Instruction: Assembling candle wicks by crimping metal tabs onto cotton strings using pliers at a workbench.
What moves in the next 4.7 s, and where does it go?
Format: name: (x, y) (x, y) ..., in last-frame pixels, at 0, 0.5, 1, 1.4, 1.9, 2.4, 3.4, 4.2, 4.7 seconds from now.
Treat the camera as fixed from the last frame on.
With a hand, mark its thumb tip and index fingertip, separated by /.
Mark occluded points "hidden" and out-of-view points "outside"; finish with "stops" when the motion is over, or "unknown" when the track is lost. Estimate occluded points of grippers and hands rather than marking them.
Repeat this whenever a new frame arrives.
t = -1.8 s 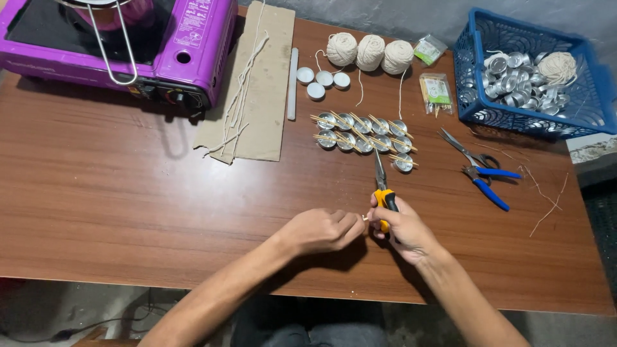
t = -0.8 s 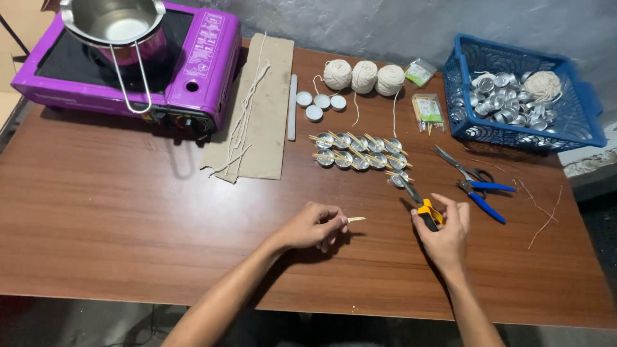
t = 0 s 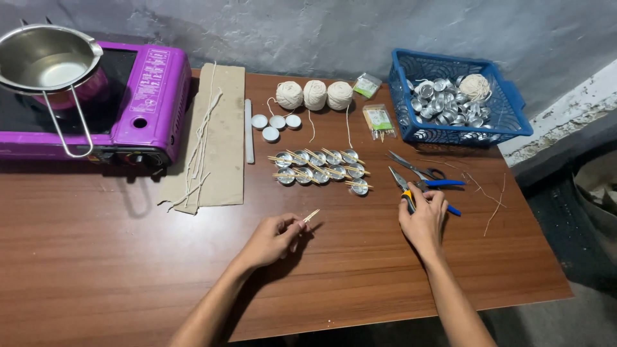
yellow and black needle-nose pliers: (407, 195) (412, 181) stops
toothpick wick holder with wick: (309, 217) (305, 211) (300, 207) (297, 204) (294, 203) (296, 203) (296, 202) (297, 201) (313, 219)
aluminium tealight cup: hidden hidden hidden hidden hidden hidden (466, 96) (337, 190) (339, 192)
left hand: (303, 224)/(308, 231) (294, 214)/(297, 228) (292, 212)/(286, 230) (289, 210)/(286, 227) (288, 209)/(289, 224) (289, 209)/(288, 227) (288, 208)/(288, 224) (291, 208)/(292, 221) (305, 220)/(301, 234)
right hand: (404, 203)/(409, 186) (406, 189)/(413, 177) (439, 110)/(444, 116) (420, 109)/(450, 104) (419, 110)/(442, 114) (423, 111)/(442, 112) (464, 100)/(471, 92) (341, 201)/(337, 201) (325, 223)/(323, 213)

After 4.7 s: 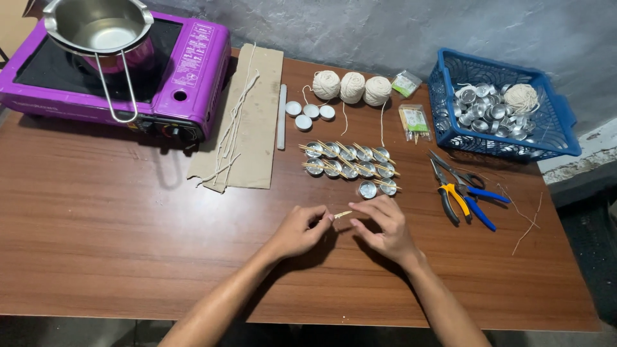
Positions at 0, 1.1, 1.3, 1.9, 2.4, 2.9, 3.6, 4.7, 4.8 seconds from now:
toothpick wick holder with wick: (339, 215) (367, 190) stops
left hand: (332, 215)/(326, 228) (329, 209)/(330, 215) (329, 210)/(330, 216) (232, 160)/(229, 163) (184, 158)/(187, 149) (182, 152)/(182, 151) (341, 220)/(338, 218) (339, 215)/(337, 218) (339, 215)/(337, 217)
right hand: (350, 221)/(349, 210) (380, 198)/(379, 195) (380, 199)/(379, 195) (380, 197)/(381, 192) (381, 196)/(380, 192) (384, 195)/(384, 194) (429, 175)/(431, 174) (412, 136)/(416, 139) (413, 137)/(417, 141)

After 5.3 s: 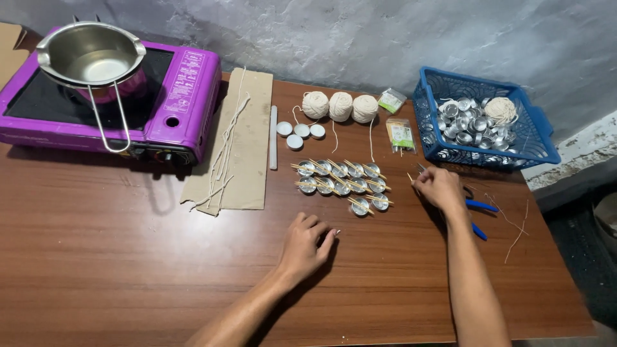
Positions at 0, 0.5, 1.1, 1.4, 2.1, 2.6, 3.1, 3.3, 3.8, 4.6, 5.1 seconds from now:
pair of wooden toothpicks: hidden hidden hidden hidden hidden hidden hidden (413, 158) (410, 154) (413, 181) (408, 192)
left hand: (333, 232)/(329, 236) (333, 232)/(329, 235) (334, 233)/(329, 236) (333, 233)/(329, 237) (334, 234)/(329, 237) (333, 233)/(329, 236) (333, 232)/(328, 236) (332, 230)/(329, 235) (332, 230)/(328, 235) (330, 227)/(326, 232) (316, 212)/(317, 219)
right hand: (419, 184)/(417, 186) (412, 164)/(408, 155) (408, 168)/(401, 152) (407, 166)/(401, 148) (412, 168)/(408, 155) (406, 158)/(408, 156) (411, 157)/(416, 161) (419, 160)/(424, 165) (411, 159)/(413, 158) (416, 191)/(421, 187) (414, 199)/(414, 197)

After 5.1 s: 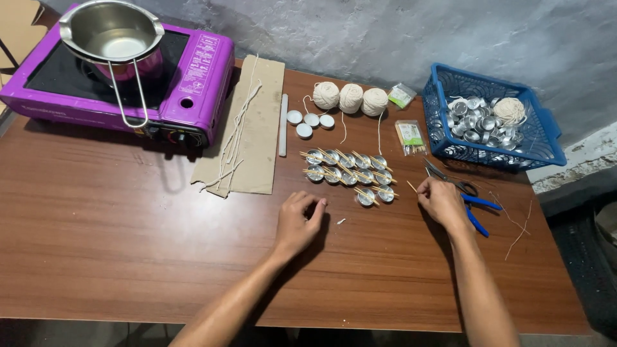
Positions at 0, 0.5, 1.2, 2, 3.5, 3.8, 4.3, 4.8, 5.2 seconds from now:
pair of wooden toothpicks: (414, 188) (391, 214) (340, 210) (342, 208) (342, 214) (342, 214) (341, 217) (337, 218) (337, 220)
left hand: (325, 201)/(325, 207) (330, 205)/(331, 199) (332, 212)/(338, 207) (328, 213)/(331, 211) (329, 217)/(332, 217) (330, 219)/(331, 219) stops
right hand: (420, 195)/(419, 193) (401, 220)/(397, 216) (344, 214)/(342, 202) (352, 216)/(356, 205) (361, 217)/(358, 214) (357, 217)/(355, 213) (352, 218)/(352, 217) (340, 223)/(342, 216) (344, 223)/(340, 218)

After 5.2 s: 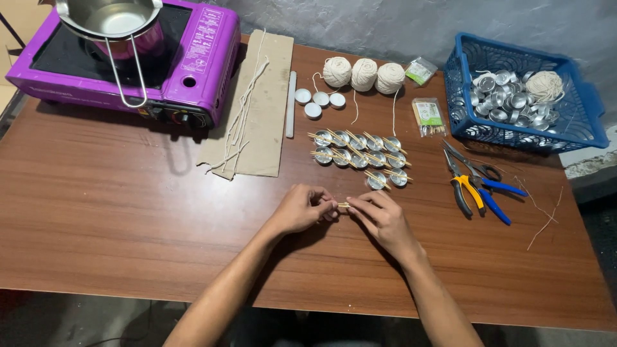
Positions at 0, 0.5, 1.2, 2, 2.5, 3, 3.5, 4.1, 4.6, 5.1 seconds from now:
left hand: (334, 204)/(336, 207) (333, 205)/(334, 209) (340, 213)/(343, 211) (339, 213)/(341, 213) (337, 216)/(341, 214) (337, 215)/(338, 217) (340, 215)/(340, 212) (344, 214)/(347, 216) (349, 210)/(354, 211) (347, 209)/(349, 208)
right hand: (351, 208)/(347, 202) (352, 209)/(348, 207) (353, 207)/(351, 205) (350, 208)/(346, 203) (353, 207)/(349, 204) (354, 209)/(349, 206) (352, 209)/(349, 207) (352, 211)/(348, 210) (351, 209)/(348, 203) (521, 174)/(531, 166)

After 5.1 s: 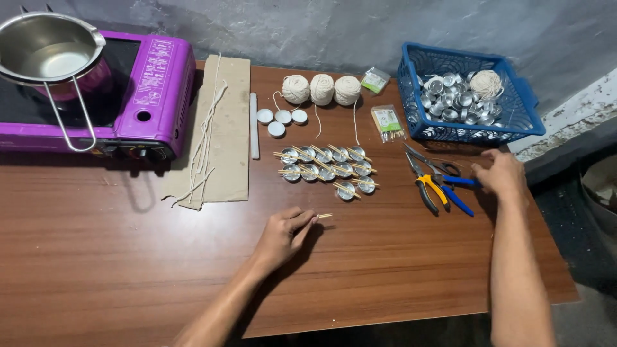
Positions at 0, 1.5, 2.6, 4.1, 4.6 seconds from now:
short thin copper wire: hidden hidden (366, 229) (331, 228) (333, 232)
right hand: (475, 166)/(483, 157) (391, 220)/(393, 213) (367, 233)/(367, 228) (333, 220)/(330, 213) (334, 229)/(329, 220)

